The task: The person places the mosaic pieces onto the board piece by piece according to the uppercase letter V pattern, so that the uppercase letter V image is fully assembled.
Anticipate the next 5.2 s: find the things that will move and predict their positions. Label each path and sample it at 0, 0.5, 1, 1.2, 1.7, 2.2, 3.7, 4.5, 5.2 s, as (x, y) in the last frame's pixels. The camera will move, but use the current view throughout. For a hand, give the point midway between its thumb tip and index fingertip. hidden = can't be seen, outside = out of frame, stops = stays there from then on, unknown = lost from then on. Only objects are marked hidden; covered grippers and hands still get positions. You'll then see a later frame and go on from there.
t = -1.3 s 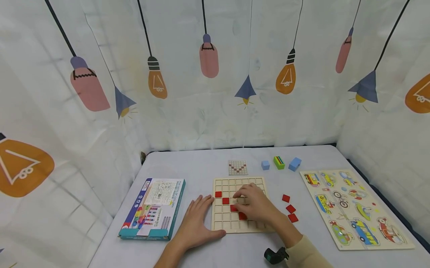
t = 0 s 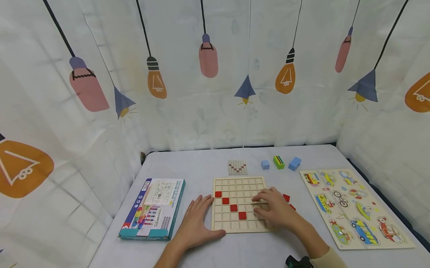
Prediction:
red square mosaic tile: (293, 218) (293, 218) (293, 218) (293, 218) (293, 218) (293, 217) (280, 212) (268, 209) (255, 206)
right hand: (247, 209) (254, 210) (263, 213) (266, 214) (277, 218) (284, 222) (272, 216) (260, 213) (247, 211)

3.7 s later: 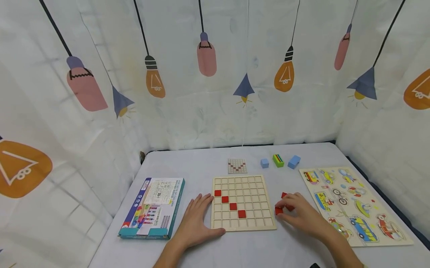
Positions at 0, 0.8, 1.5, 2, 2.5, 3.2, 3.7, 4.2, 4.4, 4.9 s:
red square mosaic tile: (279, 211) (267, 207) (255, 205) (251, 205) stops
right hand: (271, 214) (259, 211) (246, 209) (243, 209) (241, 209) (240, 209) (244, 208) (253, 208) (258, 208) (268, 207)

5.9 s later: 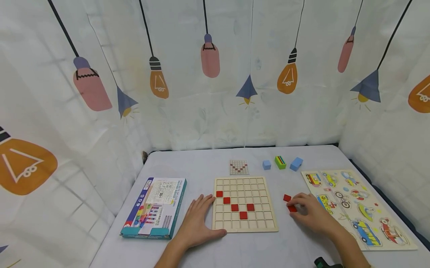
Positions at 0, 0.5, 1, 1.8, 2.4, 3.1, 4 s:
red square mosaic tile: (292, 208) (291, 208) (288, 207) (279, 199) (269, 197) (259, 197) (256, 198)
right hand: (283, 213) (283, 212) (280, 211) (272, 203) (261, 202) (251, 201) (247, 201)

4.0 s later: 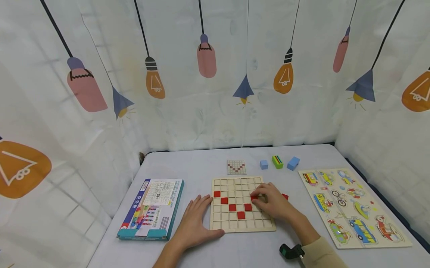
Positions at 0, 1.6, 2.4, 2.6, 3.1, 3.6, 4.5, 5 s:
red square mosaic tile: (286, 197) (286, 197) (285, 197) (285, 197) (284, 197) (281, 193) (270, 188) (262, 189)
right hand: (245, 201) (266, 197) (277, 199) (277, 200) (276, 201) (274, 196) (262, 191) (255, 192)

